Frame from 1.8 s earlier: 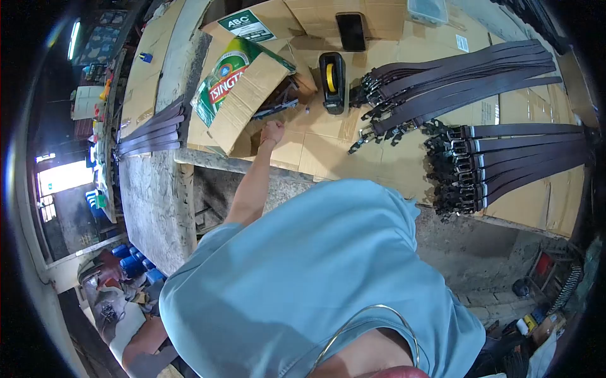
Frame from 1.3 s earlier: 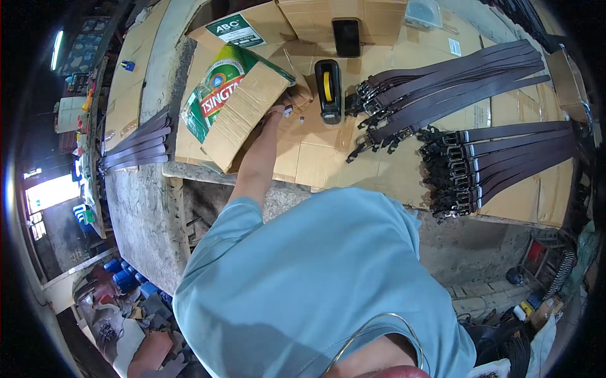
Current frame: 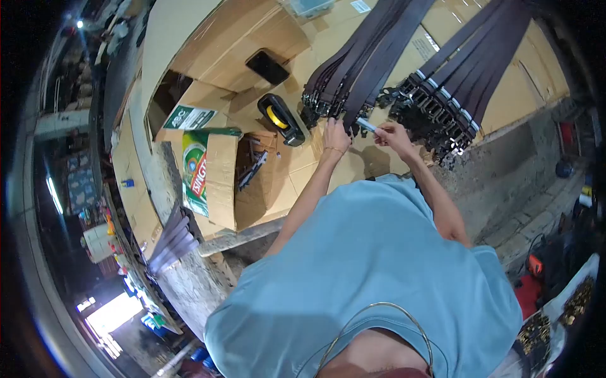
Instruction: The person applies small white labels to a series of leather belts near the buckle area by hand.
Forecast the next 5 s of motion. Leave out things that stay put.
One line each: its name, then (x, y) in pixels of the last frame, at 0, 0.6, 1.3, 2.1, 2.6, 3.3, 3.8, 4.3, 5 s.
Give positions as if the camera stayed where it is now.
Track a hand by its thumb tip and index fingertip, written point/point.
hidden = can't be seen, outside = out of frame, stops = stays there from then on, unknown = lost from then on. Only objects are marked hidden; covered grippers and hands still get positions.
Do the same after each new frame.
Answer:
dark brown leather belt with buckle: (382, 55) (386, 68) (385, 73) (385, 73) (385, 71) (387, 68) (387, 69) (389, 66) (389, 61)
small white label strip: (367, 125) (355, 122) (357, 123) (355, 121) (355, 121) (362, 120) (364, 124) (372, 126) (374, 125)
left hand: (349, 134)/(341, 123) (357, 126)/(356, 122) (355, 119)/(356, 125) (356, 123)/(357, 124) (355, 127)/(343, 118) (358, 121)/(356, 118) (360, 124)/(358, 118) (367, 128)/(365, 121) (370, 126)/(367, 121)
right hand: (377, 130)/(376, 133) (365, 125)/(366, 129) (367, 125)/(369, 128) (366, 125)/(368, 123) (364, 126)/(370, 115) (364, 122)/(372, 113) (369, 125)/(377, 116) (384, 129)/(391, 128) (380, 127)/(378, 129)

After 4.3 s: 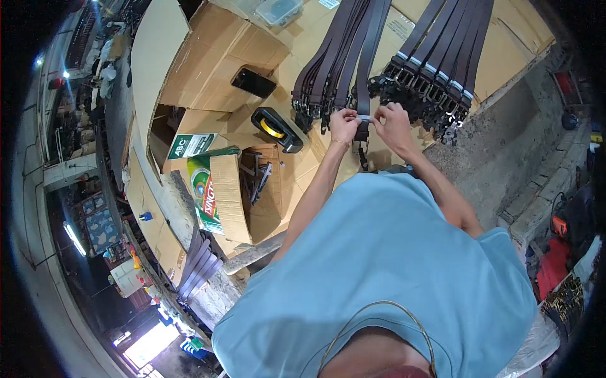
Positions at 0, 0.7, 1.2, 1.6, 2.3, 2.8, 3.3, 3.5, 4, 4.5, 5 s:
dark brown leather belt with buckle: (367, 55) (366, 50) (361, 48) (357, 21) (363, 19) (393, 7) (381, 14) (369, 13) (326, 24) (330, 32) (339, 39)
small white label strip: (364, 117) (365, 116) (353, 119) (336, 119) (333, 117) hidden hidden hidden (336, 114) (330, 108) (336, 113)
left hand: (360, 121)/(357, 114) (361, 118)/(358, 113) (350, 120)/(347, 117) (333, 121)/(330, 116) (331, 117)/(323, 112) (335, 109)/(323, 104) (343, 116)/(325, 110) (338, 121)/(324, 114) (334, 119)/(336, 116) (330, 112)/(328, 113) (335, 119)/(332, 119)
right hand: (375, 118)/(382, 115) (371, 117)/(370, 119) (358, 120)/(357, 123) (339, 118)/(343, 126) (338, 115)/(342, 115) (327, 106)/(331, 114) (334, 115)/(337, 118) (339, 113)/(345, 117) (335, 112)/(344, 115) (329, 104)/(332, 103) (339, 112)/(338, 112)

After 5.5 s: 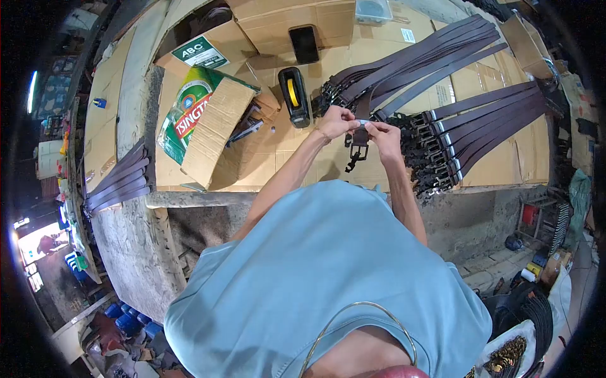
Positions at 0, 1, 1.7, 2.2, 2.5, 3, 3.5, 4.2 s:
dark brown leather belt with buckle: (414, 74) (400, 78) (406, 76) (395, 79) (389, 75) (390, 76) stops
small white label strip: (363, 123) (359, 130) (364, 135) hidden hidden hidden (365, 146) (364, 146)
left hand: (359, 124)/(355, 125) (288, 116)/(284, 116) (360, 135)/(358, 131) (356, 140)/(356, 127) (362, 143)/(365, 128) (362, 147)/(366, 132) stops
right hand: (367, 124)/(366, 124) (363, 131)/(363, 132) (367, 131)/(371, 128) (301, 114)/(306, 111) (300, 115)/(299, 115) (304, 119)/(309, 115) (302, 125)/(304, 118) (302, 125)/(296, 115)

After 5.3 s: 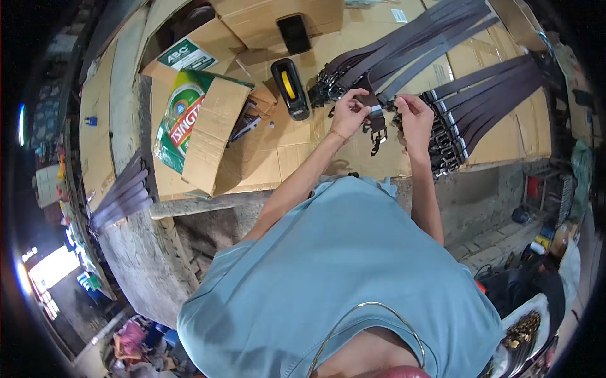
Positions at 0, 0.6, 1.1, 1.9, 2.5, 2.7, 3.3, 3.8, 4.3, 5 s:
dark brown leather belt with buckle: (409, 54) (411, 58) (411, 58) (410, 62) (409, 63) (410, 62) (412, 63) (418, 61) (415, 68) (426, 77)
small white label strip: (375, 109) (388, 104) (387, 104) (386, 105) (388, 107) (388, 107) (387, 110) (383, 112) (383, 123) (371, 123)
left hand: (369, 110)/(368, 94) (381, 108)/(373, 96) (380, 107)/(372, 97) (382, 109)/(374, 100) (383, 110)/(375, 101) (383, 110)/(374, 101) (383, 112)/(374, 103) (382, 117)/(371, 104) (379, 120)/(373, 108) (359, 138)/(374, 129)
right hand: (399, 100)/(398, 97) (399, 107)/(396, 105) (392, 105)/(388, 103) (393, 106)/(391, 104) (395, 108)/(394, 106) (393, 108)/(394, 105) (389, 109)/(388, 109) (392, 112)/(387, 114) (396, 120)/(388, 118) (385, 106)/(381, 111)

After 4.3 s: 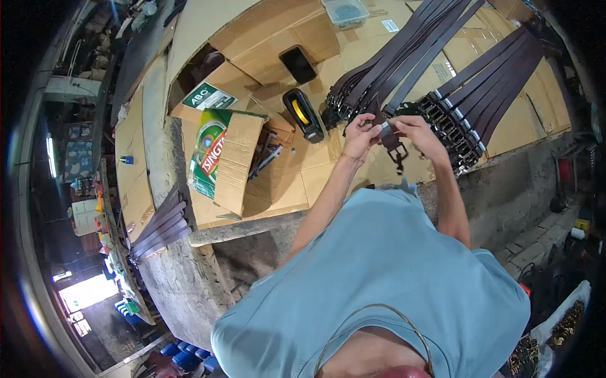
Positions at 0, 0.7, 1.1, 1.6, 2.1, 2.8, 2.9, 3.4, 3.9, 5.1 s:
dark brown leather belt with buckle: (401, 70) (415, 75) (426, 72) (432, 63) (435, 69) (437, 69) (437, 69) (432, 72) (443, 73) (402, 59)
small white label strip: (385, 129) (374, 131) (392, 126) (396, 117) (397, 116) (399, 121) (401, 115) (397, 121) (412, 122) hidden
left hand: (381, 127)/(374, 118) (363, 147)/(377, 136) (376, 125)/(394, 138) (385, 105)/(403, 124) (387, 104)/(406, 121) (389, 112)/(407, 125) (390, 115)/(406, 123) (381, 104)/(402, 116) (405, 108)/(421, 126) (345, 191)/(344, 192)
right hand: (396, 123)/(389, 124) (383, 113)/(382, 119) (399, 106)/(396, 111) (402, 99)/(401, 102) (406, 96)/(403, 94) (408, 94)/(408, 97) (411, 91)/(412, 95) (408, 95)/(408, 99) (420, 96)/(420, 98) outside

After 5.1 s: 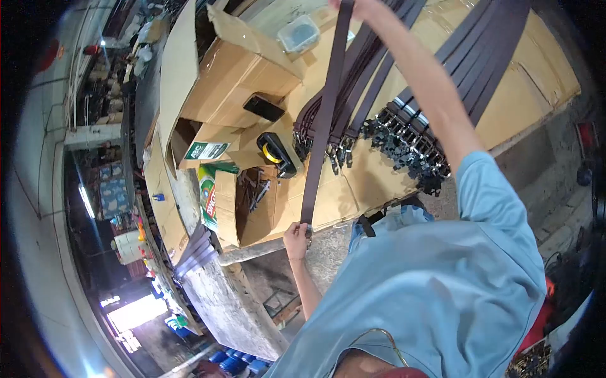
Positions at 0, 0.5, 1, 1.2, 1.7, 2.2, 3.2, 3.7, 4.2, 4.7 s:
dark brown leather belt with buckle: (330, 90) (372, 76) (424, 64) (442, 63) (469, 92) (503, 81) (463, 7) (466, 22) (458, 31) (448, 44)
small white label strip: hidden hidden (311, 159) (332, 168) (347, 210) (386, 153) (439, 19) (427, 41) (414, 67) (400, 96)

